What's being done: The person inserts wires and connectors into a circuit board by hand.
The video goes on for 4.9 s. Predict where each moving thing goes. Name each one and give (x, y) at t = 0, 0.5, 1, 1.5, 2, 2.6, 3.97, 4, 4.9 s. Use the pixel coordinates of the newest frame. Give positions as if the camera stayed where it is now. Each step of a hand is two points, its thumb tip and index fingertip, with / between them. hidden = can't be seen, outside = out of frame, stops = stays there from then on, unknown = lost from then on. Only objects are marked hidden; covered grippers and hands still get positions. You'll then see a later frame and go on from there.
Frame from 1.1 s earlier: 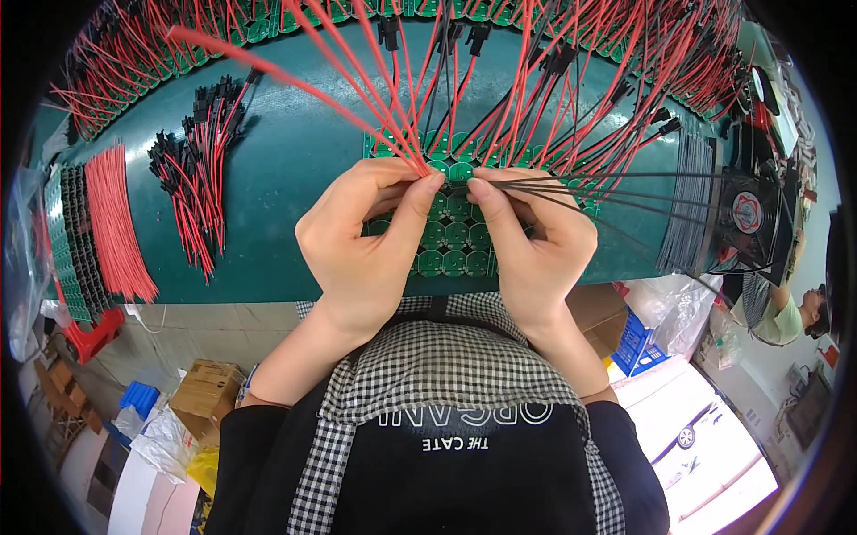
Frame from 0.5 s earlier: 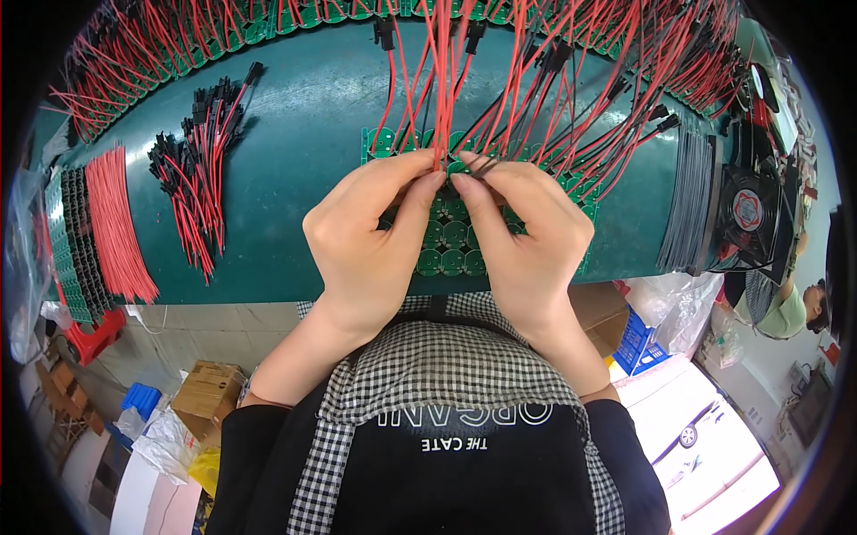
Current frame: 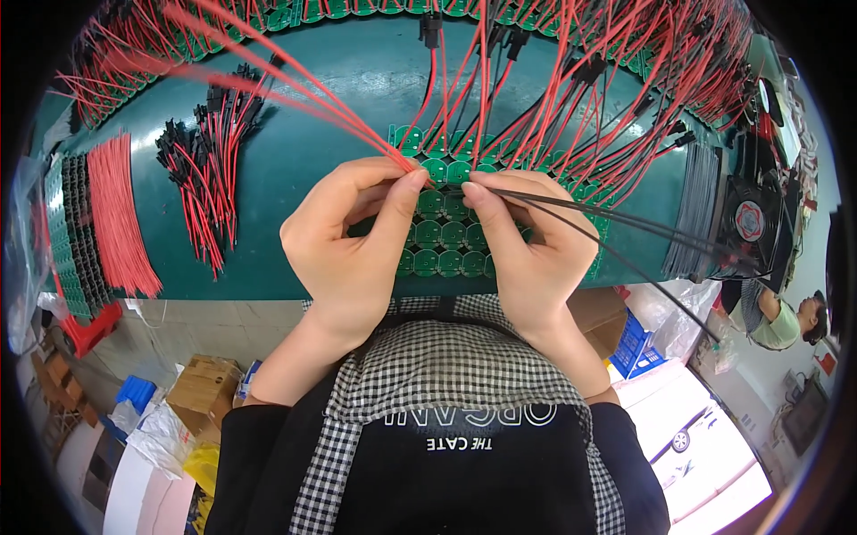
bunch of red wires: (328, 107) (349, 97) (395, 91) (476, 87) (279, 112) (308, 130) (412, 93) (407, 93) (342, 99)
bunch of black wires: (596, 214) (596, 216) (598, 200) (542, 96) (593, 191) (577, 171) (448, 62) (446, 61) (507, 140)
left hand: (415, 177)/(406, 166) (424, 182)/(416, 171) (428, 181)/(421, 171) (434, 181)/(431, 166) (393, 179)/(385, 169) (401, 186)/(393, 176) (372, 199)/(373, 168) (367, 204)/(367, 173) (392, 208)/(391, 198)
right hand: (470, 192)/(477, 176) (470, 189)/(478, 176) (467, 188)/(474, 176) (466, 183)/(479, 167) (451, 190)/(460, 181) (447, 189)/(458, 182) (440, 167)/(436, 108) (441, 164)/(438, 103) (441, 198)/(451, 195)

